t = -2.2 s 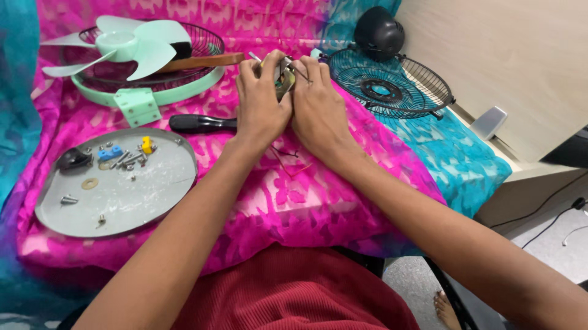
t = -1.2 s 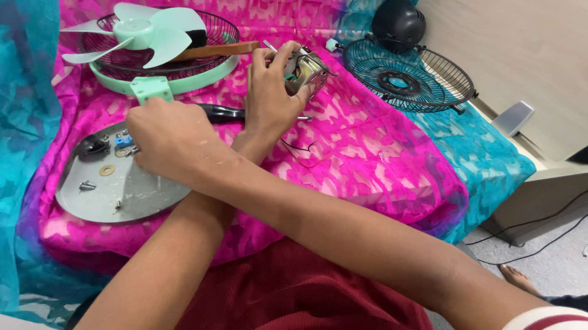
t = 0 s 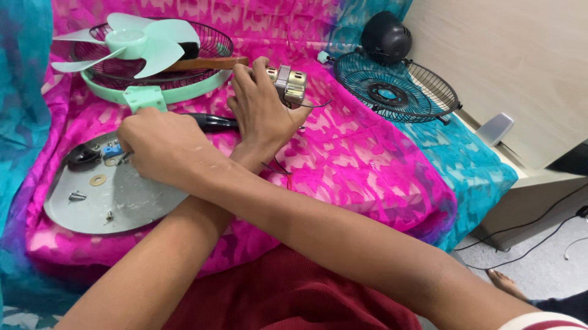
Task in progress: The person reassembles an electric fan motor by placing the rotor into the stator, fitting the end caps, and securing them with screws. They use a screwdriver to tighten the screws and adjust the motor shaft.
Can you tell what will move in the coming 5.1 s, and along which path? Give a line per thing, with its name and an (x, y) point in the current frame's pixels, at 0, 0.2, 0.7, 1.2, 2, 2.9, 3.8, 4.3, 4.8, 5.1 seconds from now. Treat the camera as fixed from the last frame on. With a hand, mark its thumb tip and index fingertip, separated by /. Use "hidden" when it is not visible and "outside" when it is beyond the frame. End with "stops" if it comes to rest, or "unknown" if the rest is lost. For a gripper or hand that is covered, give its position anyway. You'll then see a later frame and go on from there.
metal fan motor with wires: (286, 85) (287, 86) (290, 89) (288, 94) (295, 95) (295, 95) (301, 94) (300, 100) (310, 96) (294, 91)
left hand: (308, 103)/(263, 61) (305, 104)/(264, 60) (305, 102)/(263, 59) (304, 105)/(277, 69) (306, 106)/(289, 69) (309, 108)/(283, 65) (315, 106)/(296, 68) (309, 114)/(295, 77) (316, 112)/(304, 76) (307, 104)/(287, 71)
right hand: (137, 156)/(131, 148) (135, 149)/(138, 150) (134, 144)/(134, 139) (296, 22)/(302, 34) (295, 64)/(292, 62) (298, 70)/(298, 73) (296, 80)/(291, 86) (293, 81)/(287, 84) (268, 89)/(263, 91) (250, 81)/(240, 79)

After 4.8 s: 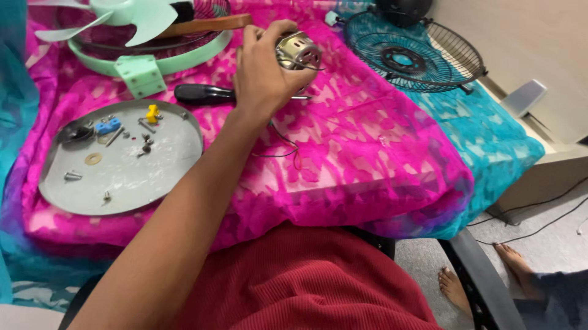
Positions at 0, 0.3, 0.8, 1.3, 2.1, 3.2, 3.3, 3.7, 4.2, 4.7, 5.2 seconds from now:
metal fan motor with wires: (296, 52) (278, 47) (276, 45) (276, 45) (279, 44) (277, 59) (286, 54) (280, 62) (282, 61) (283, 59) (282, 56)
left hand: (304, 72)/(288, 28) (294, 63)/(268, 23) (290, 62)/(269, 24) (291, 60)/(269, 19) (292, 60)/(269, 17) (291, 67)/(272, 26) (293, 68)/(273, 32) (293, 72)/(280, 31) (296, 62)/(282, 34) (297, 61)/(284, 34) (298, 59)/(280, 30)
right hand: (248, 47)/(243, 49) (223, 37)/(213, 36) (118, 132)/(103, 125) (127, 122)/(100, 125) (117, 101)/(97, 94) (138, 90)/(139, 85) (160, 50)/(159, 41) (295, 32)/(296, 25) (299, 37)/(297, 34) (306, 44)/(303, 35) (307, 39)/(308, 29)

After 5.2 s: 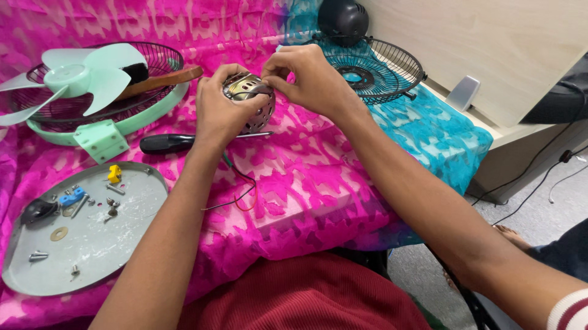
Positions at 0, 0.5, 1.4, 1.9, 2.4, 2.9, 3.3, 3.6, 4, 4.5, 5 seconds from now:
metal fan motor with wires: (248, 99) (246, 102) (247, 97) (245, 97) (243, 100) (244, 99) (245, 98) (245, 98) (245, 100) (245, 99) (232, 106)
left hand: (263, 100)/(243, 76) (261, 103)/(241, 77) (260, 98)/(241, 74) (257, 97)/(241, 75) (256, 97)/(240, 78) (257, 97)/(241, 77) (258, 97)/(242, 77) (258, 96)/(242, 77) (258, 97)/(242, 77) (262, 101)/(239, 75) (260, 117)/(200, 56)
right hand: (266, 82)/(266, 74) (264, 85)/(264, 78) (283, 77)/(273, 61) (303, 71)/(285, 64) (295, 92)/(268, 67) (287, 102)/(274, 83) (283, 91)/(278, 85) (282, 94)/(277, 86) (288, 98)/(288, 92) (278, 79)/(275, 76) (201, 85)/(187, 78)

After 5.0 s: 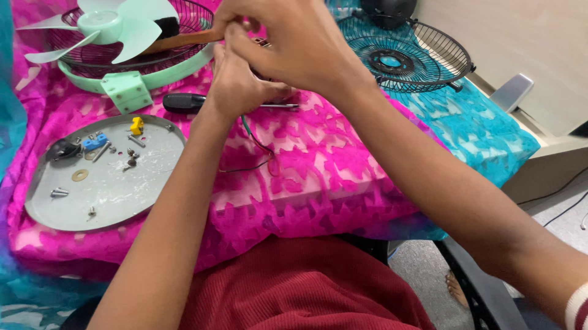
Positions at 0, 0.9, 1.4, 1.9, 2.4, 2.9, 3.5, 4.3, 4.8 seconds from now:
metal fan motor with wires: (266, 69) (282, 60) (272, 75) (270, 66) (297, 77) (293, 76) (299, 72) (305, 66) (305, 62)
black-handled screwdriver: (197, 104) (151, 77) (242, 62) (339, 47) (441, 30) (422, 46) (417, 52) stops
left hand: (294, 85)/(241, 10) (291, 80)/(251, 27) (296, 79)/(275, 33) (275, 80)/(247, 27) (283, 88)/(300, 50) (274, 88)/(295, 43) (308, 92)/(275, 58) (317, 83)/(307, 34) (326, 82)/(302, 31)
right hand: (242, 36)/(228, 25) (162, 90)/(126, 53) unknown

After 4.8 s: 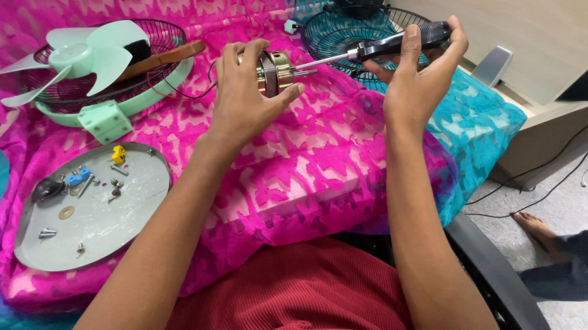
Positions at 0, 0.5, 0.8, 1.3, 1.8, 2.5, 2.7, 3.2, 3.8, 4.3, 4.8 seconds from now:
metal fan motor with wires: (269, 73) (267, 74) (267, 76) (260, 75) (258, 71) (260, 76) (248, 73) (243, 77) (243, 77) (250, 75) (256, 74)
black-handled screwdriver: (375, 50) (360, 66) (374, 50) (406, 32) (361, 66) (328, 90) (314, 88) (341, 109) stops
long silver screw: (119, 170) (119, 170) (119, 170) (119, 170) (119, 170) (119, 170) (119, 170) (119, 170) hidden hidden (263, 73)
left hand: (295, 88)/(263, 43) (289, 95)/(263, 48) (296, 99)/(232, 42) (279, 74)/(228, 43) (282, 68)/(241, 54) (271, 100)/(242, 68) (265, 107)/(242, 81) (210, 115)/(185, 93) (242, 131)/(232, 124) (254, 109)/(226, 72) (258, 81)/(238, 75)
right hand: (414, 29)/(448, 14) (386, 47)/(408, 47) (411, 34)/(436, 26) (450, 9)/outside (380, 56)/(393, 53) (322, 102)/(324, 82) (312, 99)/(314, 80) (127, 111)/(107, 111) (103, 152)/(97, 148) (184, 42)/(188, 29) (274, 67)/(277, 60)

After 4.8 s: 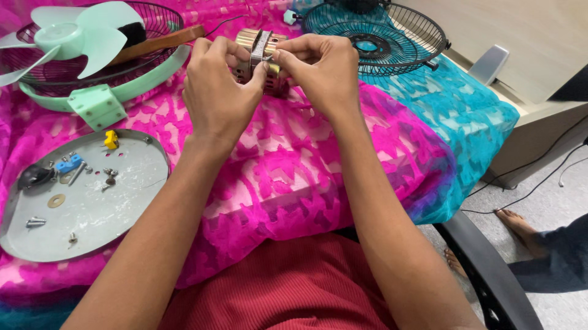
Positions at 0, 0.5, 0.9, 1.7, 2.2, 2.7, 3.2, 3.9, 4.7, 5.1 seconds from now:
metal fan motor with wires: (260, 59) (261, 56) (261, 57) (259, 57) (258, 58) (257, 56) (257, 57) (262, 52) (270, 50) (269, 49)
left hand: (261, 66)/(241, 59) (261, 65)/(246, 60) (261, 66)/(244, 61) (257, 65)/(242, 56) (258, 68)/(243, 56) (259, 71)/(245, 56) (257, 64)/(247, 57) (268, 69)/(258, 52) (279, 84)/(277, 56) (283, 89)/(279, 52)
right hand: (279, 52)/(282, 45) (271, 50)/(274, 46) (272, 55)/(274, 52) (271, 64)/(273, 49) (268, 60)/(274, 54) (274, 58)/(273, 48) (273, 58)/(272, 48) (284, 48)/(282, 40) (279, 50)/(295, 38) (281, 49)/(290, 32)

